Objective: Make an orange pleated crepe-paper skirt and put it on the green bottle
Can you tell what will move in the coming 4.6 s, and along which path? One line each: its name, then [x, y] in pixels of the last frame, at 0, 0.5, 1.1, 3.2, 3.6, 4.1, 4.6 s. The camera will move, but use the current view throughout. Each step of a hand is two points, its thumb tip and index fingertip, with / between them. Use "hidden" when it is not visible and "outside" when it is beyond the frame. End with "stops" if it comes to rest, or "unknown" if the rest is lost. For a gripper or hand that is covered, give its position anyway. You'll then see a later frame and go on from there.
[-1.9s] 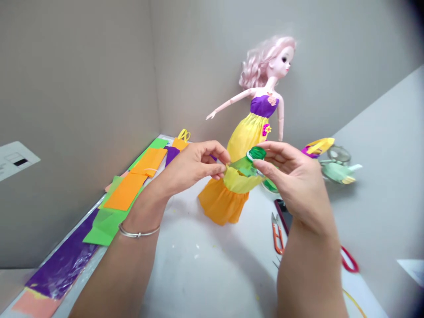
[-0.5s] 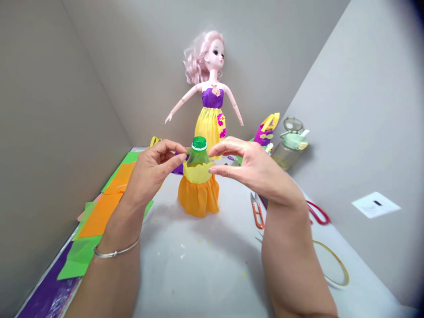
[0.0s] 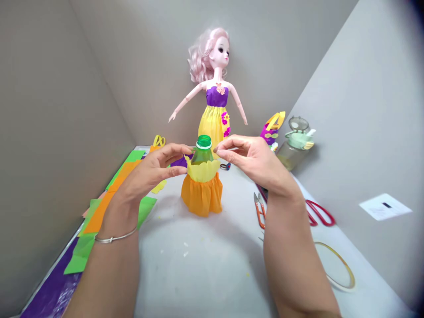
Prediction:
left hand: [190, 168]/[193, 154] [192, 156]/[189, 161] [195, 153]/[193, 155] [159, 189]/[156, 210] [165, 193]/[158, 213] [171, 195]/[162, 213] [173, 195]/[162, 212]

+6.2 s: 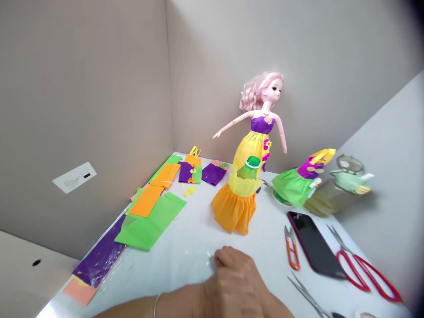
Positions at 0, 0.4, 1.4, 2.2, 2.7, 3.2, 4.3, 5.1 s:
long green crepe-paper strip: [152, 223] [152, 223] [152, 223] [152, 226] [181, 225] [181, 234] [191, 272] [204, 264]
left hand: [283, 294]/[272, 293] [327, 286]/[326, 285] [225, 273]/[214, 283] [169, 203]/[168, 205] [205, 256]/[208, 259] [191, 226]/[198, 209] [213, 254]/[221, 247] [195, 259]/[195, 250]
right hand: [217, 257]/[222, 270] [215, 263]/[214, 250] [223, 265]/[220, 270] [222, 260]/[218, 268] [225, 244]/[220, 233] [222, 251]/[219, 250] [226, 259]/[218, 238] [246, 264]/[233, 256]

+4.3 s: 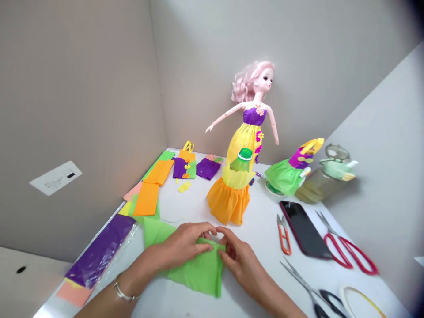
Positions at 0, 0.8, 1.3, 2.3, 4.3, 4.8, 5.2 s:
long green crepe-paper strip: [188, 265] [200, 256] [206, 249] [193, 252] [201, 262] [201, 260] [195, 251]
left hand: [209, 246]/[216, 239] [191, 252]/[191, 244] [174, 239]/[174, 233] [181, 231]/[175, 231] [205, 233]/[202, 233] [204, 232]/[202, 232] [199, 223]/[196, 224]
right hand: [222, 250]/[214, 230] [241, 253]/[229, 247] [265, 249]/[252, 241] [242, 255]/[240, 249] unknown

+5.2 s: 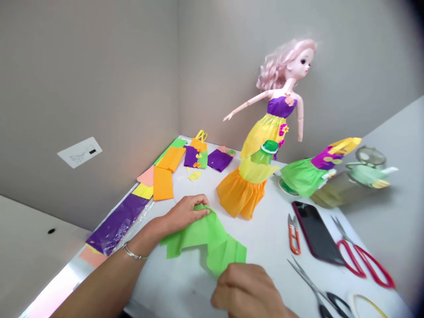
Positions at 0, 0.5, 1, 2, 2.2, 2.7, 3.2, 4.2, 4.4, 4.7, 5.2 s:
long green crepe-paper strip: [205, 238] [204, 242] [186, 227] [207, 240] [209, 239] [207, 232] [207, 233] [202, 235] stops
left hand: [211, 212]/[207, 212] [207, 215]/[203, 214] [173, 207]/[176, 199] [181, 225]/[185, 216] [199, 237]/[206, 232] [214, 251]/[221, 256] [201, 246]/[209, 254] [192, 243]/[200, 249] [201, 250]/[204, 254] [201, 247]/[201, 250] [201, 245]/[195, 246]
right hand: [218, 305]/[212, 314] [233, 251]/[231, 225] [247, 257]/[239, 241] [297, 272]/[276, 262] [295, 272]/[276, 262] [293, 273]/[283, 271] [316, 297]/[304, 283] [270, 278]/[262, 283] [272, 279]/[262, 281] [270, 280]/[265, 284] [267, 278]/[267, 288]

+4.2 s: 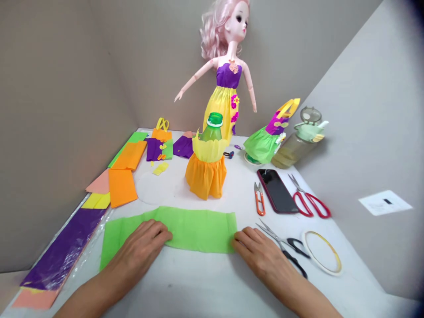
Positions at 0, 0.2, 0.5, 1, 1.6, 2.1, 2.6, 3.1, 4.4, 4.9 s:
long green crepe-paper strip: [172, 229] [172, 226] [173, 227] [172, 227] [172, 227] [165, 237] [160, 251] [163, 259] [171, 253] [172, 234]
left hand: [162, 240]/[172, 242] [172, 243]/[176, 246] [173, 240]/[174, 242] [173, 238]/[168, 241] [171, 238]/[163, 241] [213, 266]/[219, 265] [175, 264]/[173, 251] [152, 273]/[150, 248] [151, 199]/[157, 187] [185, 303]/[195, 268]
right hand: [240, 245]/[234, 252] [241, 246]/[234, 250] [240, 247]/[236, 252] [238, 246]/[238, 255] [238, 247]/[238, 255] [231, 281]/[229, 276] [200, 275]/[196, 272] [202, 262]/[194, 251] [197, 294]/[195, 297] [203, 287]/[191, 278]

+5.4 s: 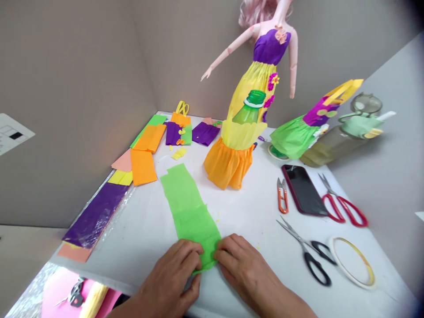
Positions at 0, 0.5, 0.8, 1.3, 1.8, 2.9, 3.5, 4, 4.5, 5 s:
long green crepe-paper strip: [189, 216] [191, 214] [191, 220] [185, 211] [185, 210] [187, 205] [185, 201] [184, 199] stops
left hand: [192, 272]/[202, 273] [195, 265]/[198, 268] [192, 255]/[202, 255] [191, 256]/[191, 227] [179, 225]/[184, 212] [192, 241]/[194, 228] [187, 242]/[193, 235] [178, 224]/[181, 229] [176, 219]/[180, 220] [187, 229]/[188, 227]
right hand: [219, 260]/[215, 266] [217, 252]/[218, 265] [217, 260]/[217, 269] [206, 238]/[207, 247] [206, 230]/[202, 226] [220, 231]/[212, 230] [208, 233]/[206, 241] [203, 215]/[206, 223] [203, 212]/[205, 215] [204, 228]/[197, 227]

